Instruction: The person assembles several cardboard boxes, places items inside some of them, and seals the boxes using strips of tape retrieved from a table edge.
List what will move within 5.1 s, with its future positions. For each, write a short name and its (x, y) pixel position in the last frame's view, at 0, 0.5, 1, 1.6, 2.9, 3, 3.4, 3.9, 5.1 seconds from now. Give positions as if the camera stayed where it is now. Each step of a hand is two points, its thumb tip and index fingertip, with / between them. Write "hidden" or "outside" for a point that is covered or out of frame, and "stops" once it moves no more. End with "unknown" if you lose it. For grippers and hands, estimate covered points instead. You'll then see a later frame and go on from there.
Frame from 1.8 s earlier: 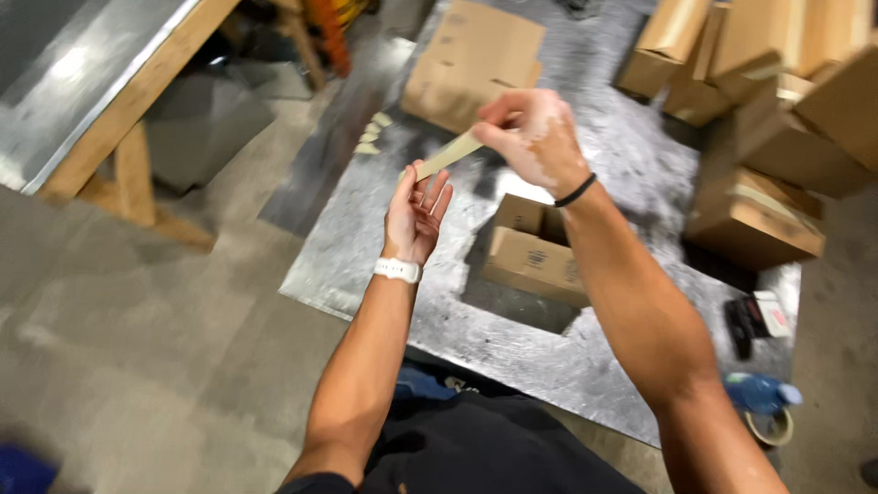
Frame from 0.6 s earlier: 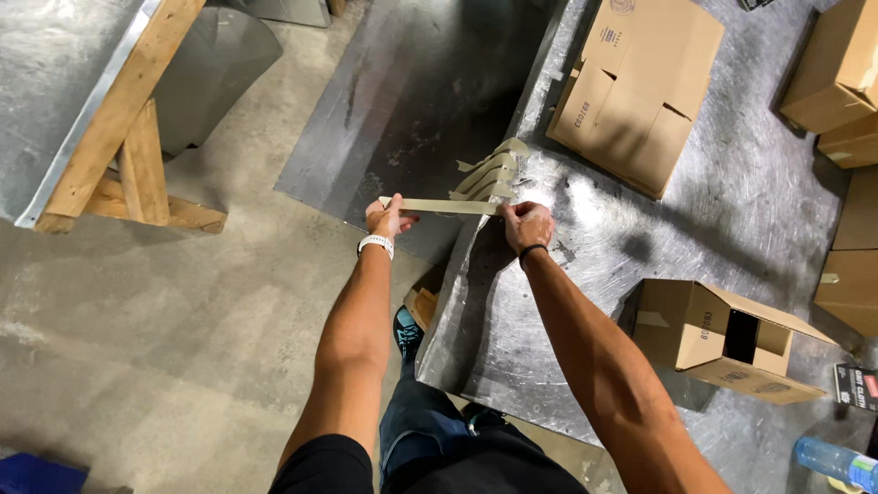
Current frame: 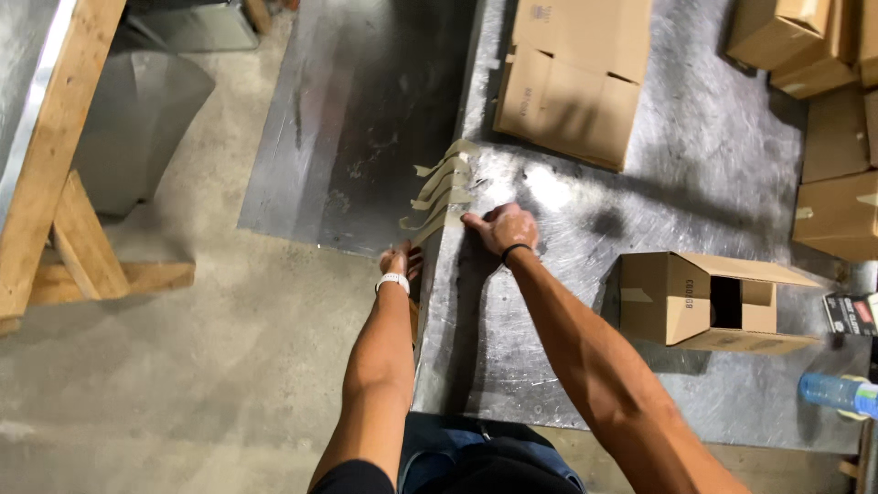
beige masking tape strip: (436, 224) (460, 220) stops
medium cardboard box: (711, 302) (711, 302) (700, 326) (684, 311) (665, 284) (669, 278) (649, 273) (665, 300) (699, 314)
blue jar with white lid: hidden (713, 329) (713, 329) (713, 329) (684, 310) (717, 309) outside hidden outside
left hand: (411, 241)/(404, 249) (354, 275)/(344, 281) (745, 320)/(730, 293) (614, 288)/(625, 253) (679, 237)/(658, 222) (681, 236)/(663, 220) (678, 235)/(656, 222) (702, 252)/(677, 242) (696, 320)/(659, 299)
right hand: (458, 219)/(487, 229) (612, 272)/(614, 307) (744, 377)/(758, 367) (782, 404)/(846, 353) (672, 330)/(679, 287) (701, 330)/(712, 284) outside (865, 274)/outside (794, 349)/(804, 331)

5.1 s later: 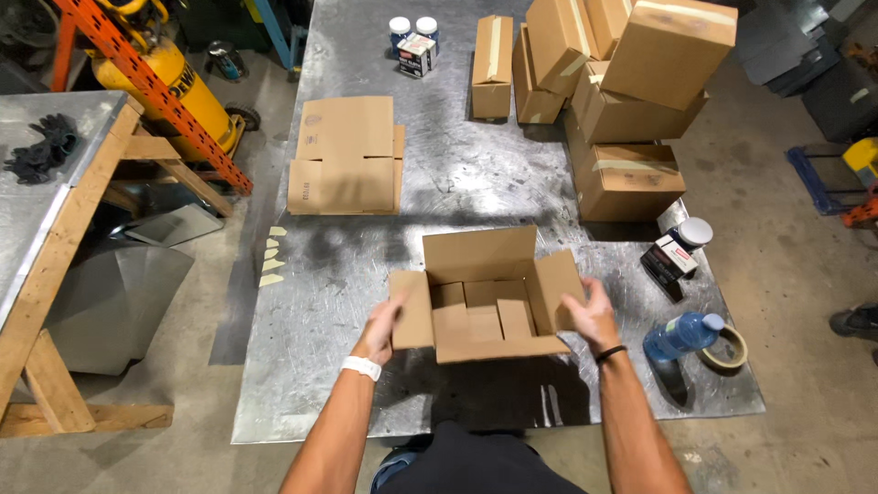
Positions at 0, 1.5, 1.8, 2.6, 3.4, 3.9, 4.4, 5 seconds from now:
medium cardboard box: (483, 299) (480, 290) (471, 284) (473, 284) (480, 286) (499, 297) (495, 291) (494, 280)
beige masking tape strip: hidden (483, 278) (483, 278) (525, 270) (480, 239) (441, 248) (360, 279) (245, 322)
left hand: (414, 292)/(409, 291) (443, 281)/(416, 262) (540, 311)/(522, 266) (541, 298)/(514, 253) (447, 278)/(381, 286) (472, 297)/(435, 301) (462, 296)/(420, 301) (268, 273)/(269, 289)
right hand: (552, 300)/(569, 285) (541, 301)/(538, 283) (536, 289)/(535, 268) (567, 263)/(568, 261) (508, 173)/(521, 186) (426, 171)/(431, 166) unknown

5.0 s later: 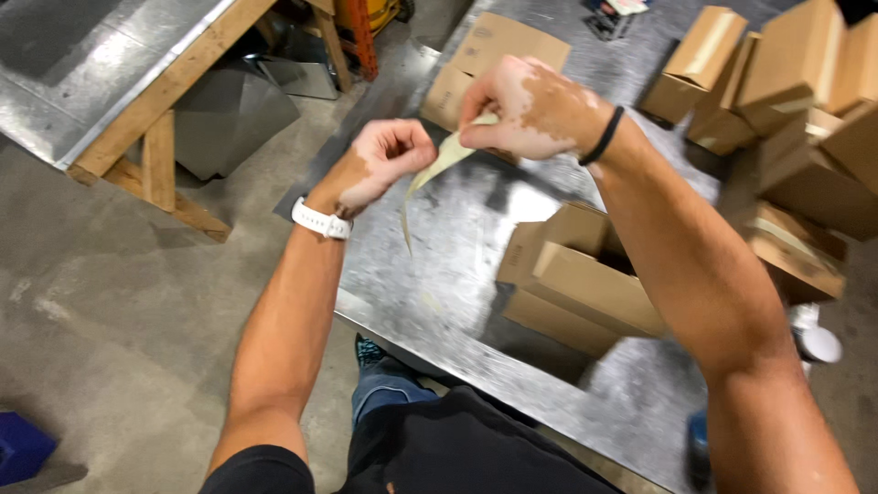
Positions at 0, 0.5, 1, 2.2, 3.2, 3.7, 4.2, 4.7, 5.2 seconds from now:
medium cardboard box: (583, 279) (583, 279) (583, 279) (583, 279) (629, 270) (626, 242) (565, 284) (566, 290) (558, 188)
beige masking tape strip: (418, 182) (298, 93) (342, 175) (380, 174) stops
left hand: (438, 149)/(428, 165) (298, 116)/(294, 124) (331, 194)/(324, 201) (342, 195)/(328, 186) (562, 231)/(588, 202) (569, 209)/(558, 220) (489, 292)/(537, 283) (530, 334)/(513, 319) (496, 212)/(491, 201)
right hand: (461, 137)/(473, 147) (358, 114)/(361, 105) (386, 182)/(392, 184) (469, 244)/(476, 269) (644, 342)/(703, 339) (717, 300)/(708, 304) (591, 356)/(586, 351) (638, 341)/(657, 342) (718, 270)/(683, 260)

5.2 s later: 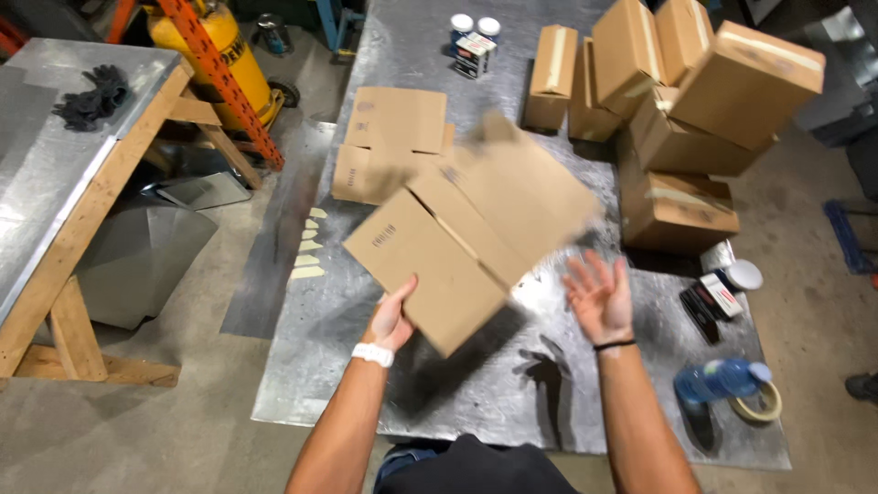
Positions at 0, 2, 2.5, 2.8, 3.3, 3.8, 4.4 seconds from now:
medium cardboard box: (469, 231) (393, 153) stops
small cardboard box: (748, 85) (748, 92) (770, 57) (716, 128) (567, 272) (506, 343) (504, 340)
beige masking tape strip: (772, 49) (772, 49) (772, 49) (772, 49) (772, 49) (772, 49) (502, 332)
right hand: (621, 257)/(592, 258) (754, 94)/(796, 58) (746, 96)/(822, 18) (703, 167)/(781, 98) (569, 326)/(606, 241) (515, 389)/(524, 310) (513, 386)/(522, 312)

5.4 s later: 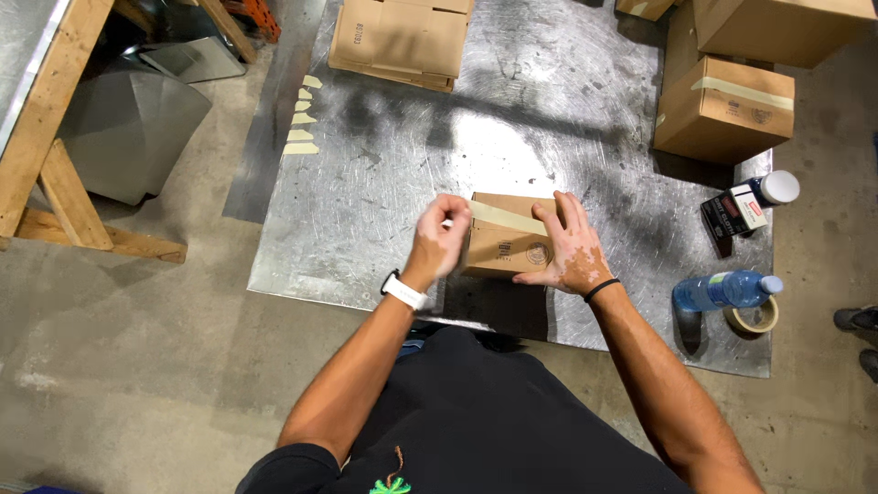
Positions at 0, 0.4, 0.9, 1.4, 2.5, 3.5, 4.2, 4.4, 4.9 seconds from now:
small cardboard box: (510, 235) (532, 245) (533, 236) (525, 234) stops
beige masking tape strip: (505, 217) (521, 208) (587, 220) (734, 227) (445, 152) (245, 165) (284, 171) (293, 163) (293, 163)
left hand: (463, 209)/(466, 211) (502, 202)/(496, 207) (566, 277)/(546, 196) (543, 284)/(552, 218) (427, 192)/(428, 182) (278, 198)/(282, 207) (313, 204)/(314, 208) (285, 206)/(282, 191) (359, 178)/(345, 159)
right hand: (515, 280)/(534, 207) (536, 202)/(535, 170) (601, 210)/(598, 208) (797, 222)/(794, 222) (478, 96)/(485, 94) (307, 167)/(324, 168) (311, 167)/(341, 170) (345, 204)/(374, 221) (542, 254)/(542, 266)

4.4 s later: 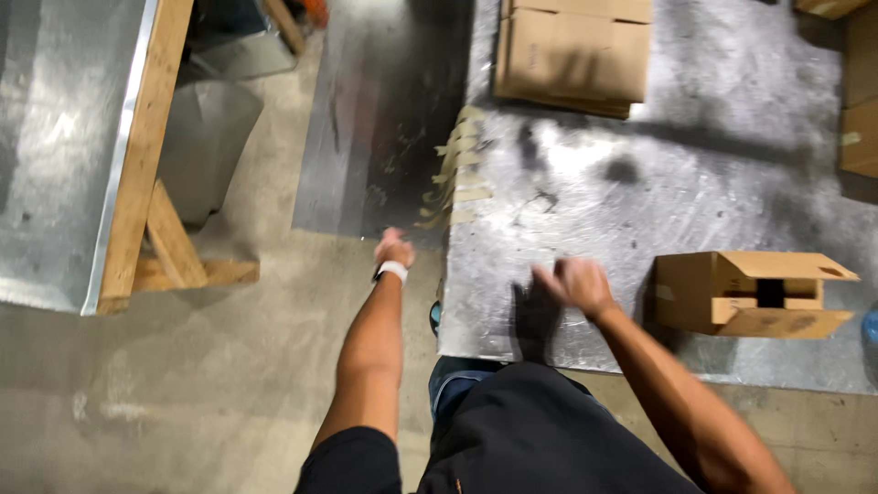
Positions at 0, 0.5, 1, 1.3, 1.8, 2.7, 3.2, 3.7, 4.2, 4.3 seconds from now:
small cardboard box: (748, 294) (748, 294) (762, 307) (758, 309) (756, 280) (733, 252) (729, 235) (715, 252) (699, 242) (694, 242)
small black and white product carton: hidden hidden (842, 333) (842, 333) (842, 333) (842, 333) (842, 333) (686, 248) (773, 274) (804, 270)
left hand: (414, 244)/(409, 228) (590, 255)/(575, 235) (808, 322)/(761, 263) (773, 309)/(746, 257) (690, 276)/(702, 248) (755, 304)/(754, 217) (778, 270)/(751, 186) (727, 202)/(711, 202) (704, 192)/(692, 190) (701, 194)/(689, 189)
right hand: (537, 266)/(561, 279) (815, 340)/(814, 351) (805, 358)/(790, 318) (787, 379)/(804, 330) (835, 325)/(876, 289) (745, 339)/(764, 255) (743, 307)/(775, 282) (653, 252)/(660, 226) (748, 279)/(726, 254) (760, 275)/(749, 248)

